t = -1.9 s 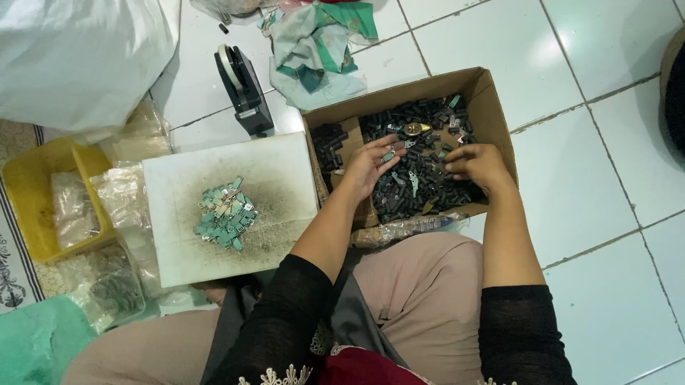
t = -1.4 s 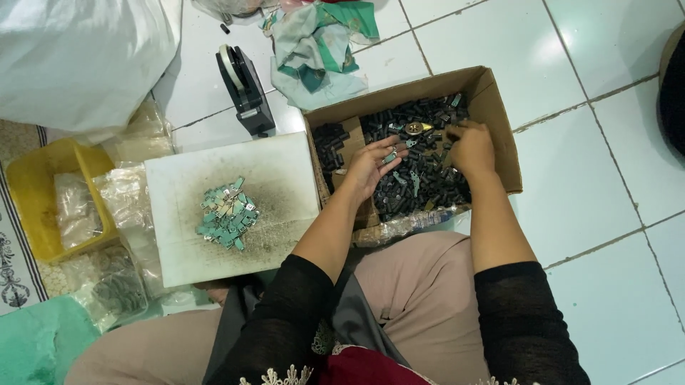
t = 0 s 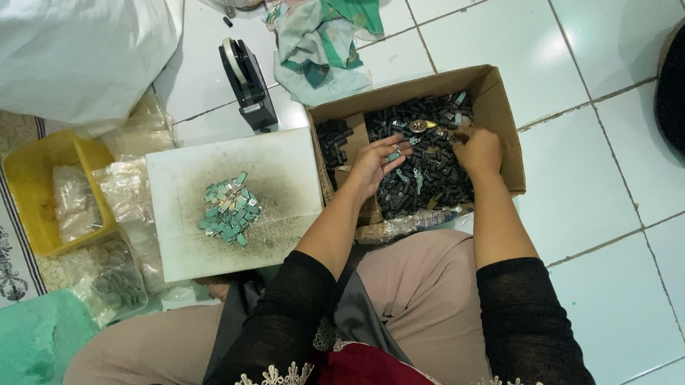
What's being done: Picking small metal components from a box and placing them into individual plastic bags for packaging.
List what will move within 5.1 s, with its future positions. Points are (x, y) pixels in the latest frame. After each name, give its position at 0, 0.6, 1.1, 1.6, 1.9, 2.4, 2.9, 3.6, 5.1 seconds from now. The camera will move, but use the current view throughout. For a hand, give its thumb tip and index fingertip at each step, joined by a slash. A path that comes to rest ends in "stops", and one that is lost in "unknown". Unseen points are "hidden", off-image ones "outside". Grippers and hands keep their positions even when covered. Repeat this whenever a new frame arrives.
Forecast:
handful of small metal plates: (393, 155) (396, 155) (398, 154) (323, 189) (244, 222) (212, 227) hidden hidden hidden
left hand: (396, 147)/(400, 136) (396, 146)/(403, 136) (399, 149)/(405, 138) (323, 190)/(322, 169) (231, 232)/(232, 207) (170, 229)/(174, 202) (95, 271)/(93, 250) (141, 265)/(147, 257) (75, 324)/(49, 320)
right hand: (459, 143)/(461, 136) (459, 145)/(462, 143) (450, 141)/(450, 133) (331, 188)/(334, 178) (249, 221)/(254, 211) (236, 213)/(230, 198) (184, 236)/(171, 228) (174, 245)/(175, 233) (102, 301)/(107, 289)

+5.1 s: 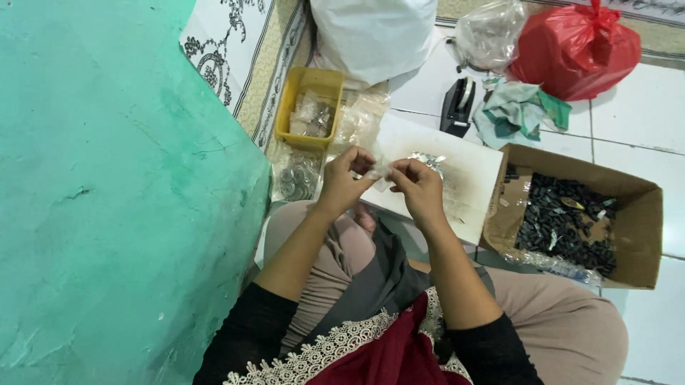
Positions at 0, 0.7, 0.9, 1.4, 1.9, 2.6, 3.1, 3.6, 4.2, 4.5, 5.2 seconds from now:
small clear plastic bag: (381, 173) (429, 182) (428, 193) (418, 169) (431, 152) (411, 164) (410, 157) (414, 158) (407, 152) stops
pile of small metal plates: (427, 166) (427, 166) (427, 166) (427, 166) (427, 166) (425, 158) (430, 150) (436, 129) stops
pinch of small metal plates: hidden hidden hidden hidden hidden hidden hidden (435, 171) (417, 140) (410, 151) hidden
left hand: (379, 173)/(372, 162) (406, 192)/(411, 183) (415, 207)/(421, 199) (400, 171)/(402, 154) (421, 163)/(429, 167) (399, 175)/(398, 167) (400, 160)/(405, 149) (406, 160)/(411, 147) (406, 158)/(405, 139) (401, 159)/(401, 141) (401, 158)/(404, 145)
right hand: (388, 172)/(390, 168) (420, 214)/(441, 183) (429, 200)/(444, 173) (417, 187)/(427, 151) (433, 167)/(433, 130) (414, 192)/(412, 164) (428, 188)/(421, 176) (436, 177)/(436, 168) (414, 145)/(420, 135) (416, 156)/(413, 146) (425, 151)/(425, 135)

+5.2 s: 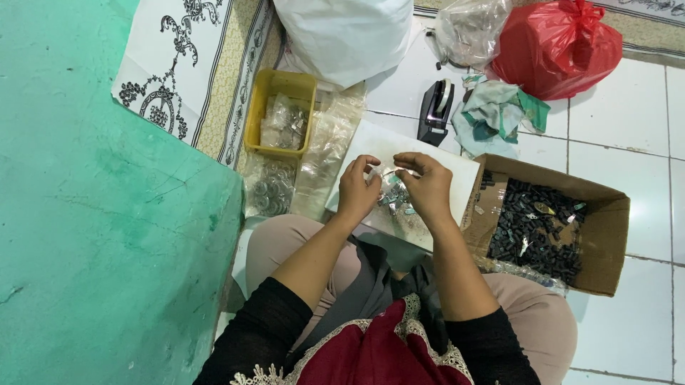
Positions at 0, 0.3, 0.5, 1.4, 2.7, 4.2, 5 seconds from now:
small clear plastic bag: (380, 176) (378, 176) (369, 172) (378, 176) (385, 178) (365, 174) (382, 179)
pinch of small metal plates: hidden hidden hidden (403, 181) (412, 168) hidden hidden
right hand: (398, 173)/(397, 158) (393, 164)/(390, 153) (410, 157)/(408, 147) (403, 200)/(399, 186) (403, 171)/(416, 155) (388, 202)/(392, 183) (416, 191)/(411, 184)

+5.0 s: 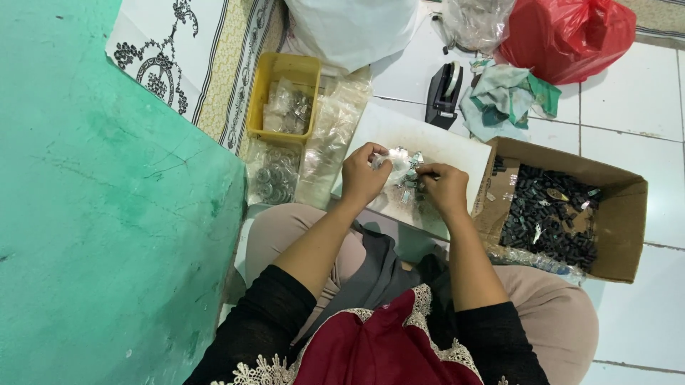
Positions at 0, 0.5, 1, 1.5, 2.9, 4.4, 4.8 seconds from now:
pinch of small metal plates: (418, 172) (431, 162) (388, 154) (388, 161) hidden hidden hidden
left hand: (386, 165)/(386, 157) (385, 164)/(387, 155) (382, 157)/(386, 151) (380, 156)/(386, 149) (378, 156)/(382, 144) (380, 164)/(383, 149) (382, 160)/(377, 155)
right hand: (424, 177)/(419, 169) (432, 161)/(434, 150) (398, 150)/(391, 149) (397, 164)/(393, 158) (418, 154)/(422, 142) (412, 171)/(404, 167) (420, 168)/(416, 160)

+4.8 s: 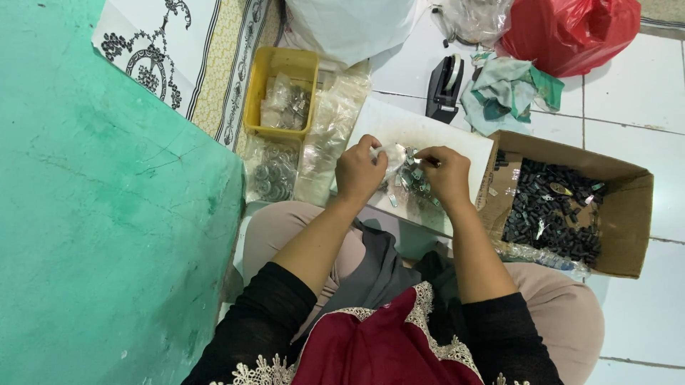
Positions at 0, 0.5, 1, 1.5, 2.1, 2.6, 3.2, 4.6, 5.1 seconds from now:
small clear plastic bag: (391, 157) (391, 157) (383, 167) (384, 164) (384, 167) (392, 164) (374, 162) (395, 166) (398, 164)
pinch of small metal plates: (416, 159) (426, 138) (388, 147) hidden hidden hidden hidden hidden hidden
left hand: (382, 156)/(377, 151) (383, 152)/(381, 146) (384, 144)/(384, 143) (378, 145)/(379, 142) (385, 148)/(378, 140) (381, 159)/(385, 141) (367, 151)/(370, 138) (385, 158)/(386, 146) (387, 156)/(389, 147)
right hand: (421, 164)/(417, 156) (428, 138)/(435, 131) (390, 153)/(385, 150) (393, 153)/(385, 142) (393, 156)/(397, 130) (397, 165)/(403, 150) (420, 203)/(435, 166) (420, 174)/(414, 164) (433, 165)/(432, 156)

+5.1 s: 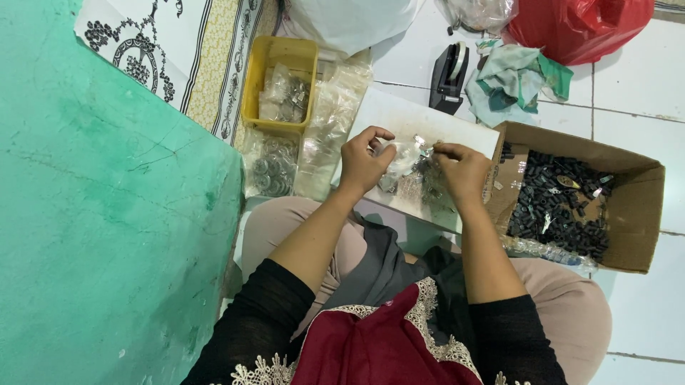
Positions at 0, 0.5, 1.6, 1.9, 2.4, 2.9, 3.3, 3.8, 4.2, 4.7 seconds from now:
small clear plastic bag: (398, 157) (398, 161) (395, 154) (384, 151) (388, 152) (398, 162) stops
pinch of small metal plates: (428, 152) (413, 135) hidden hidden hidden hidden hidden hidden hidden hidden
pinch of small metal plates: hidden hidden hidden hidden hidden hidden (422, 168) (438, 143) (398, 139) hidden
left hand: (388, 149)/(390, 139) (391, 145)/(394, 138) (384, 145)/(386, 134) (373, 141)/(375, 125) (376, 144)/(380, 128) (384, 150)/(389, 133) (384, 151)/(390, 134) (387, 149)/(393, 134) (387, 139)/(391, 131) (383, 144)/(388, 131)
right hand: (435, 158)/(434, 148) (415, 136)/(421, 128) (412, 135)/(407, 125) (413, 142)/(405, 131) (410, 170)/(406, 152) (425, 174)/(417, 169) (427, 174)/(422, 163) (436, 149)/(440, 136) (400, 141)/(407, 133) (416, 142)/(414, 130)

